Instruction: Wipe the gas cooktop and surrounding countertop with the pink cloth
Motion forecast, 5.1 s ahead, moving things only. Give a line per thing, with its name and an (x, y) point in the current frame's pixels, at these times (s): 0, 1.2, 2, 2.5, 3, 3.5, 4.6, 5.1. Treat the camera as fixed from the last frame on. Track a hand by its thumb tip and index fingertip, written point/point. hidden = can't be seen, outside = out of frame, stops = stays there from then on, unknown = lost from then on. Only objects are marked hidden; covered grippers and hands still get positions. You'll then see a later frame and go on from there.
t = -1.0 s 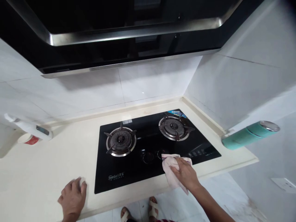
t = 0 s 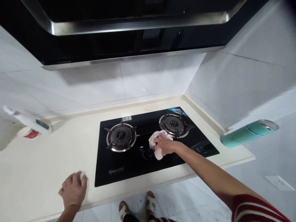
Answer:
pink cloth with purple pattern: (160, 143) (201, 153) (127, 176) (120, 177) (78, 188) (92, 176) (85, 169) (41, 213)
left hand: (82, 176)/(80, 173) (83, 175)/(80, 173) (83, 178)/(80, 175) (84, 179)/(82, 176) (57, 191)/(64, 183) (106, 177)/(102, 163) (96, 166)/(95, 157) (55, 204)/(53, 193)
right hand: (162, 155)/(156, 152) (198, 148)/(203, 145) (120, 198)/(118, 185) (110, 193)/(109, 177) (80, 178)/(87, 168) (109, 179)/(108, 170) stops

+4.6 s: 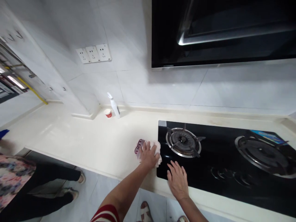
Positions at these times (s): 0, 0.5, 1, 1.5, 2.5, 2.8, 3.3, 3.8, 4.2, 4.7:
pink cloth with purple pattern: (148, 152) (118, 168) (146, 168) (115, 166) (142, 131) (148, 136) (142, 168) (150, 176) (157, 176) (156, 179)
left hand: (158, 154)/(156, 146) (125, 168)/(124, 158) (158, 173)/(156, 160) (124, 164)/(120, 156) (151, 129)/(145, 125) (157, 135)/(155, 129) (151, 176)/(153, 164) (162, 187)/(163, 173) (170, 191)/(171, 173) (168, 198)/(171, 184)
right hand: (169, 171)/(168, 165) (168, 172)/(167, 165) (168, 171)/(167, 164) (168, 170)/(167, 164) (163, 172)/(163, 161) (160, 178)/(158, 167) (161, 186)/(161, 173) (162, 189)/(164, 173) (173, 188)/(172, 173) (177, 193)/(176, 177)

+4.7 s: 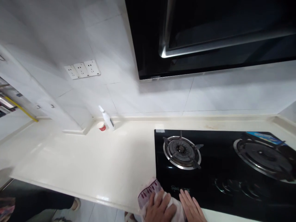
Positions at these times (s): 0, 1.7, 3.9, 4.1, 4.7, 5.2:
pink cloth with purple pattern: (158, 201) (159, 165) (139, 173) (142, 158) (120, 180) (143, 196)
left hand: outside/(175, 207) (170, 167)/(167, 158) (147, 175)/(145, 162) (151, 159)/(148, 148) (128, 180)/(126, 169) (153, 204)/(152, 185)

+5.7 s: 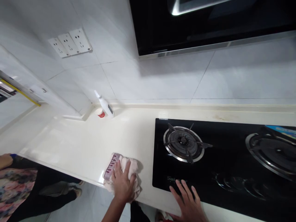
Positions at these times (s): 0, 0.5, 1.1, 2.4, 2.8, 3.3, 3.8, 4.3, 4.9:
pink cloth with purple pattern: (123, 176) (139, 136) (148, 167) (214, 195) (166, 195) (149, 197) (132, 188) (118, 181) (142, 161)
left hand: (132, 174)/(130, 162) (148, 135)/(144, 128) (156, 177)/(160, 166) (117, 168)/(115, 161) (118, 169)/(116, 162) (117, 170)/(117, 163) (105, 171)/(108, 165) (104, 169)/(107, 165) (103, 168)/(107, 165)
right hand: (169, 213)/(170, 188) (168, 210)/(169, 187) (168, 211)/(169, 185) (209, 212)/(208, 192) (164, 214)/(154, 201) (148, 212)/(142, 202) unknown

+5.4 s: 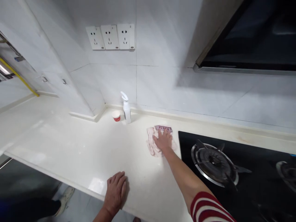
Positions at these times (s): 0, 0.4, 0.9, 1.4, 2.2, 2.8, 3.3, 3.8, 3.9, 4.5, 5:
pink cloth with purple pattern: (161, 140) (130, 171) (163, 163) (142, 199) outside (205, 208) (181, 167) (180, 141) (181, 139) (202, 203) (239, 200)
left hand: (124, 184)/(128, 179) (121, 184)/(122, 173) (122, 183)/(123, 172) (124, 180)/(125, 173) (124, 177)/(124, 172) (124, 177)/(124, 173) (124, 178)/(124, 173) (122, 178)/(123, 175) (122, 178)/(123, 175) (123, 176)/(123, 172) (154, 181)/(153, 172)
right hand: (153, 137)/(159, 131) (121, 173)/(124, 158) (154, 161)/(159, 151) (134, 221)/(131, 198) outside (194, 207)/(197, 193) (170, 167)/(177, 155) (175, 136)/(181, 132) (175, 133)/(182, 130) (205, 201)/(204, 185) (232, 191)/(239, 184)

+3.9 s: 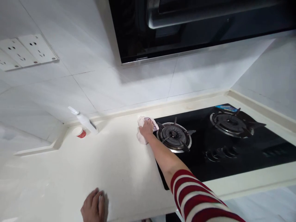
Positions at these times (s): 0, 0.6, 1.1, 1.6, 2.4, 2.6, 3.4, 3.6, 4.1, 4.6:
pink cloth with purple pattern: (147, 129) (173, 176) (196, 158) (200, 134) (208, 133) (207, 135) (202, 117) (202, 117) (178, 119) (208, 125)
left hand: (100, 198)/(102, 192) (101, 194)/(102, 190) (131, 181)/(129, 173) (162, 171)/(159, 163) (163, 173)/(160, 164) (163, 173)/(161, 164) (164, 173)/(163, 165) (164, 173)/(163, 165) (164, 174)/(163, 165) (164, 173)/(160, 164)
right hand: (141, 127)/(146, 121) (174, 173)/(171, 161) (189, 154)/(193, 145) (196, 129)/(194, 124) (208, 141)/(199, 125) (209, 143)/(199, 127) (200, 124)/(197, 115) (199, 119)/(197, 111) (179, 121)/(170, 117) (205, 127)/(203, 121)

